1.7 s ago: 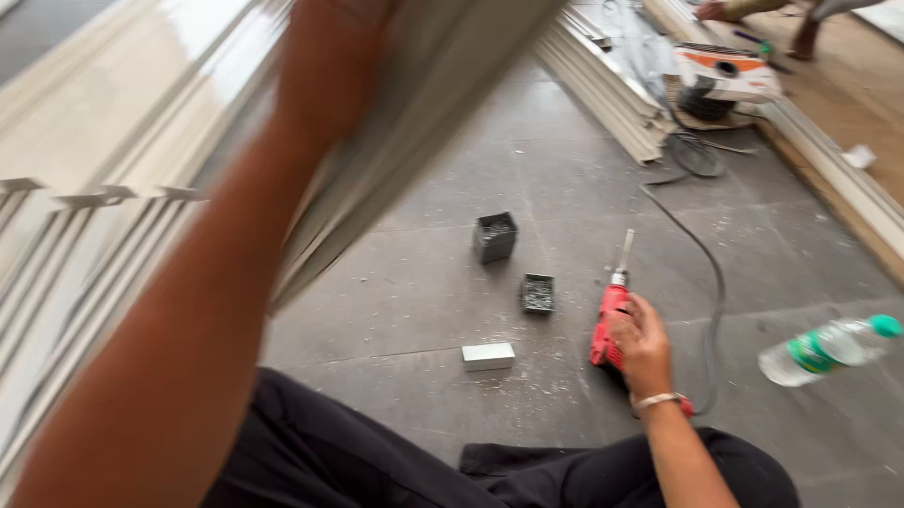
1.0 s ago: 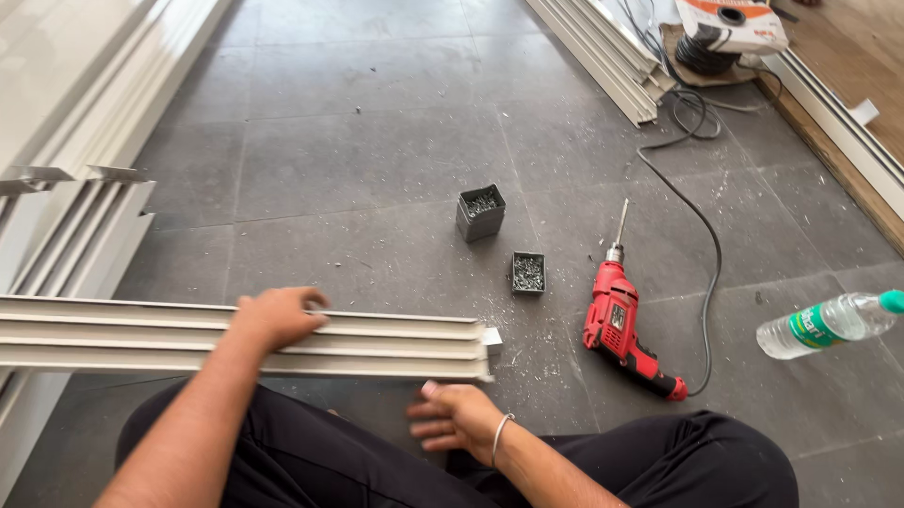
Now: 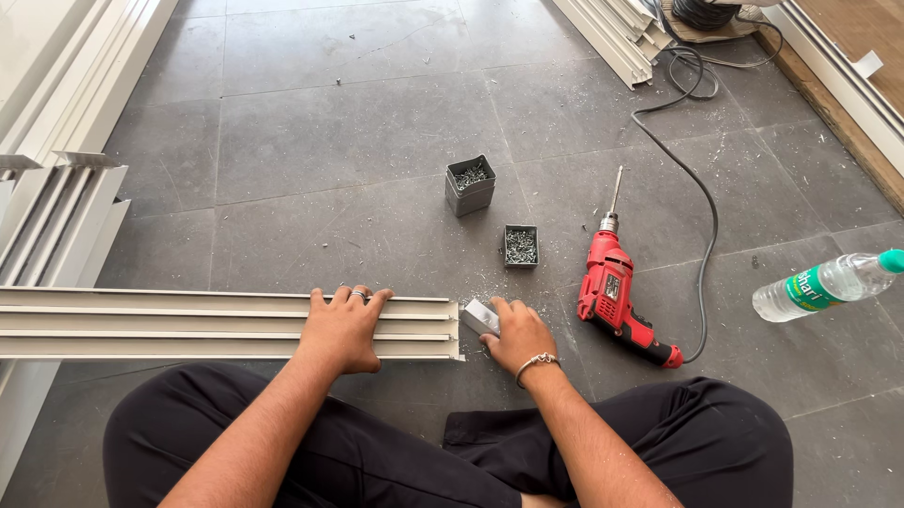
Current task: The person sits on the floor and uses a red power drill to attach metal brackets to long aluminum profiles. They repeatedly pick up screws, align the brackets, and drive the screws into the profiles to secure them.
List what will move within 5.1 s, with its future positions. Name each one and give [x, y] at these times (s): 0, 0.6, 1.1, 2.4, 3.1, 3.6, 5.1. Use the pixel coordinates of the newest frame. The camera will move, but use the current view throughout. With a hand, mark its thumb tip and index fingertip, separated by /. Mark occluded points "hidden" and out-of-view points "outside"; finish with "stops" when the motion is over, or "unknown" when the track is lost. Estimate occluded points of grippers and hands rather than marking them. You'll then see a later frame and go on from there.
long white aluminum profile: [230, 325] [249, 331] [257, 329] [267, 343] [267, 346] [282, 350] [285, 353]
small metal angle bracket: [480, 317] [508, 325] [516, 326] [493, 327] [492, 329] [503, 327] [502, 327]
left hand: [363, 365]/[386, 290] [393, 370]/[413, 296] [399, 362]/[413, 287] [411, 373]/[423, 296] [449, 376]/[451, 297] [513, 374]/[491, 293] [510, 373]/[493, 303]
right hand: [483, 337]/[494, 300] [521, 312]/[525, 304] [521, 317]/[522, 311] [499, 332]/[501, 322] [497, 335]/[499, 325] [509, 334]/[512, 324] [517, 264]/[516, 259]

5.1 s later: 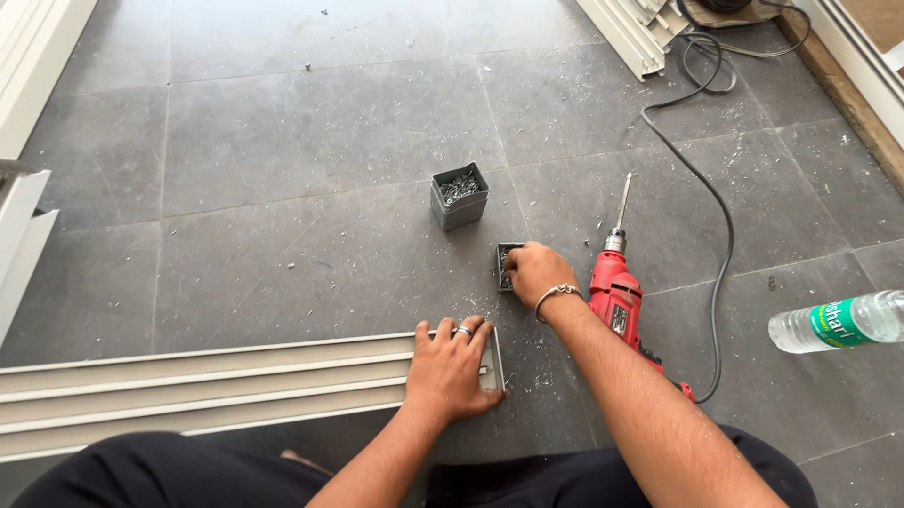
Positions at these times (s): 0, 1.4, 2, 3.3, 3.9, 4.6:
long white aluminum profile: [247, 384] [276, 390] [270, 389] [318, 357] [264, 371] [269, 377]
red power drill: [616, 301] [616, 301] [616, 301] [655, 320] [888, 398] [765, 487]
small screw: hidden [593, 210] hidden [581, 168] [669, 107] [514, 351]
left hand: [501, 399]/[482, 320] [495, 403]/[476, 324] [497, 400]/[477, 324] [497, 388]/[476, 314] [505, 386]/[486, 309] [511, 388]/[499, 310]
right hand: [509, 273]/[508, 267] [599, 200]/[595, 193] [591, 208]/[590, 201] [625, 351]/[621, 278] [787, 390]/[830, 303] [841, 461]/[773, 357]

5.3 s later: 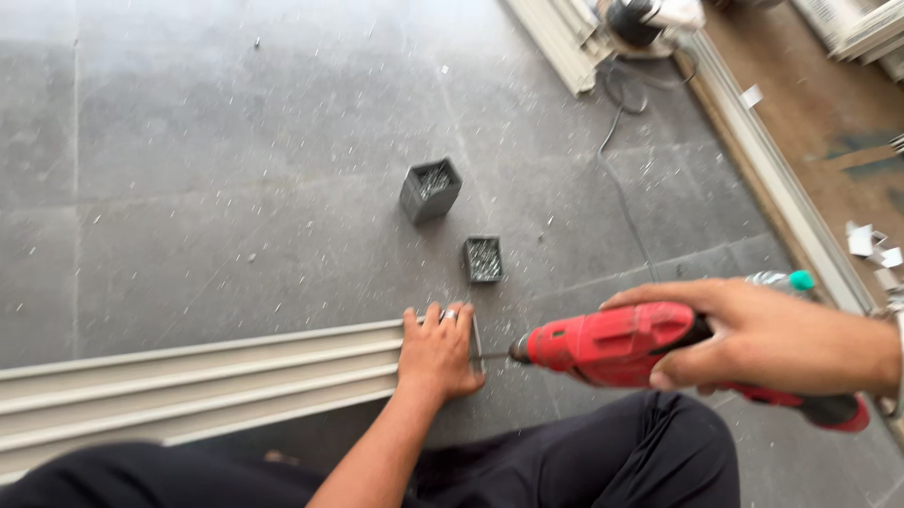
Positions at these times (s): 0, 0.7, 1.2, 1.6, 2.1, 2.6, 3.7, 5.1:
long white aluminum profile: [237, 385] [233, 384] [242, 384] [243, 386] [261, 400] [265, 400] stops
small metal angle bracket: [475, 343] [472, 345] [470, 348] [474, 353] [475, 355] [474, 361] stops
red power drill: [621, 346] [636, 355] [641, 357] [627, 348] [625, 363] [620, 354] [610, 367] [608, 371]
left hand: [477, 380]/[465, 306] [475, 378]/[472, 303] [472, 381]/[470, 304] [473, 387]/[471, 307] [478, 389]/[470, 317] [469, 394]/[466, 322] stops
right hand: [653, 380]/[606, 311] [655, 390]/[620, 317] [641, 395]/[610, 324] [638, 383]/[611, 317] [658, 423]/[586, 342] [645, 429]/[599, 347] [669, 441]/[575, 361] [675, 450]/[578, 377]

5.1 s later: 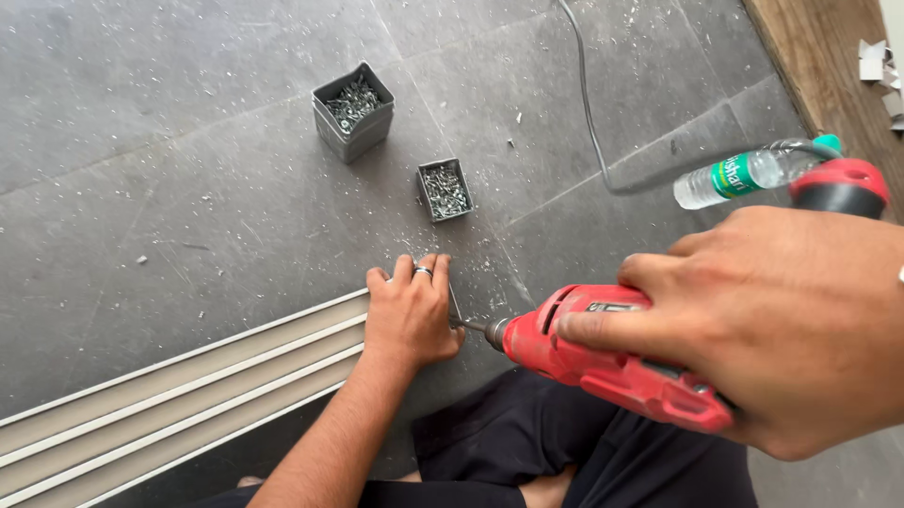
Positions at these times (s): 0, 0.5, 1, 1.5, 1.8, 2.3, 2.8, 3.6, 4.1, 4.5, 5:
long white aluminum profile: [226, 391] [224, 388] [220, 388] [222, 386] [222, 384] [212, 380] [210, 376] [193, 378] [194, 376] [190, 376] [179, 380]
red power drill: [614, 349] [597, 343] [595, 336] [592, 334] [588, 332] [567, 309] [529, 292] [505, 306] [510, 319] [507, 318] [604, 349]
left hand: [453, 333]/[438, 253] [455, 330]/[460, 252] [458, 328]/[464, 252] [459, 330]/[462, 251] [456, 328]/[462, 250] [455, 321]/[458, 247] [447, 318]/[447, 246] [444, 309]/[440, 257] [441, 313]/[436, 255] [438, 309]/[433, 263] [448, 321]/[444, 240]
right hand: [695, 406]/[573, 326] [685, 397]/[563, 314] [728, 371]/[559, 313] [733, 355]/[568, 315] [713, 352]/[557, 314] [658, 337]/[530, 292] [591, 334]/[528, 264] [568, 346]/[512, 280] [573, 357]/[534, 297] [579, 353]/[517, 290] [656, 403]/[576, 312]

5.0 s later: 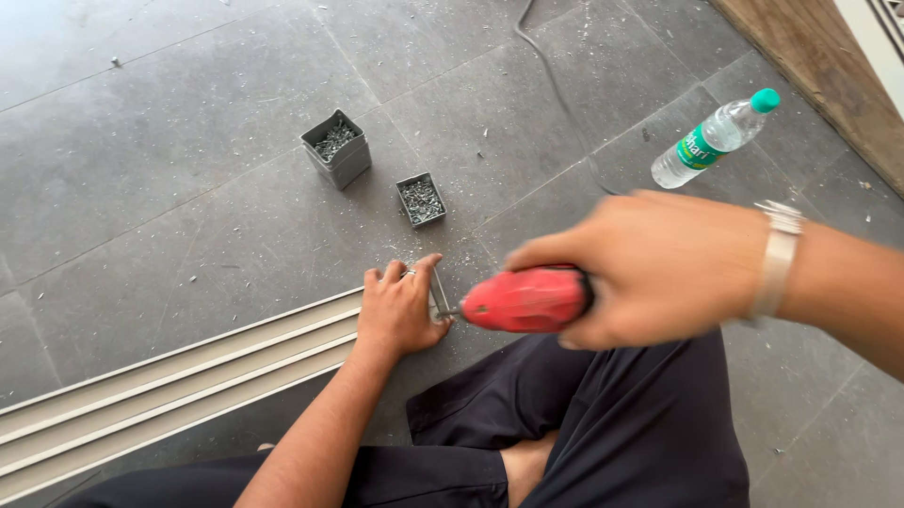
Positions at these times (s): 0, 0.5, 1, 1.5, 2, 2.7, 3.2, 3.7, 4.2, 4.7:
long white aluminum profile: [223, 378] [235, 379] [253, 377] [267, 379] [263, 376] [244, 383] [234, 380] stops
small metal angle bracket: [438, 296] [433, 308] [425, 317] [425, 325] [430, 321] [438, 312] [440, 303] [440, 310] [437, 314] [436, 317]
red power drill: [525, 301] [696, 307] [628, 295] [639, 309] [643, 309] [642, 295] [632, 281] [627, 276] stops
left hand: [450, 323]/[434, 249] [451, 344]/[422, 262] [445, 349]/[421, 270] [446, 357]/[428, 278] [450, 352]/[430, 278] [463, 348]/[435, 275] [431, 330]/[428, 321] [426, 316]/[429, 304] [426, 311]/[423, 306] [433, 315]/[417, 310]
right hand: [569, 340]/[505, 275] [753, 333]/[708, 279] [675, 289]/[625, 297] [692, 304]/[633, 307] [691, 305]/[641, 308] [687, 290]/[642, 292] [680, 277]/[632, 279] [668, 267]/[618, 273] stops

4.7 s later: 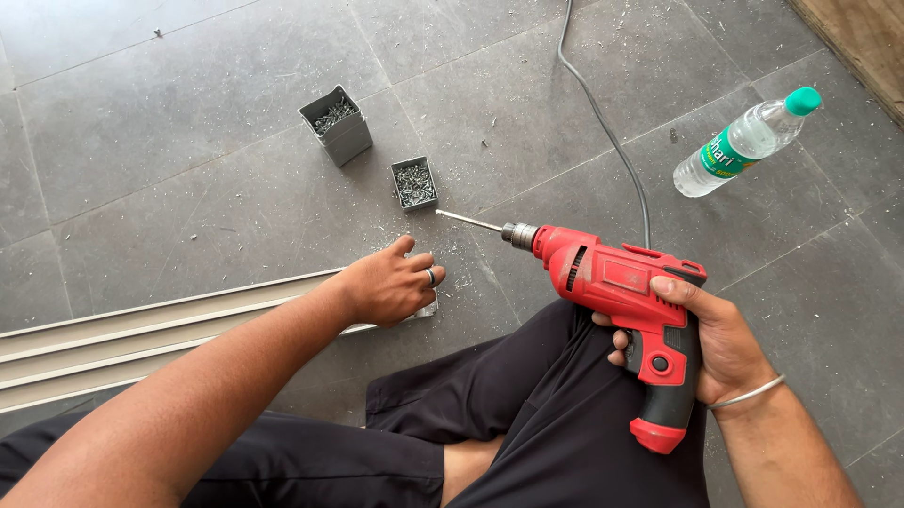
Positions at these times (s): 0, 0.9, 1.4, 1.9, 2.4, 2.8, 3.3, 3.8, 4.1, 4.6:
long white aluminum profile: [219, 330] [227, 325] [224, 323] [224, 323] [220, 329] [211, 328] [188, 335] [183, 321] [174, 326] [196, 325]
small metal angle bracket: [428, 303] [431, 297] [432, 297] [434, 296] [426, 268] [427, 272] [430, 288] stops
red power drill: [617, 282] [617, 284] [618, 282] [618, 281] [619, 284] [614, 280] [609, 274] [601, 268] [596, 246] [536, 206]
left hand: [425, 301]/[411, 294] [418, 297]/[415, 275] [423, 300]/[417, 287] [425, 300]/[419, 278] [423, 306]/[417, 311] [427, 316]/[420, 308] [421, 311]/[410, 325] [408, 290]/[396, 293] [411, 287]/[411, 282] [414, 293]/[403, 287]
right hand: [663, 280]/[610, 280] [663, 282]/[612, 282] [663, 283]/[612, 283] [664, 283]/[616, 285] [666, 285]/[615, 285] [664, 281]/[617, 281] [654, 270]/[602, 272] [651, 267]/[598, 272] [639, 235]/[584, 231] [579, 199]/[533, 194]

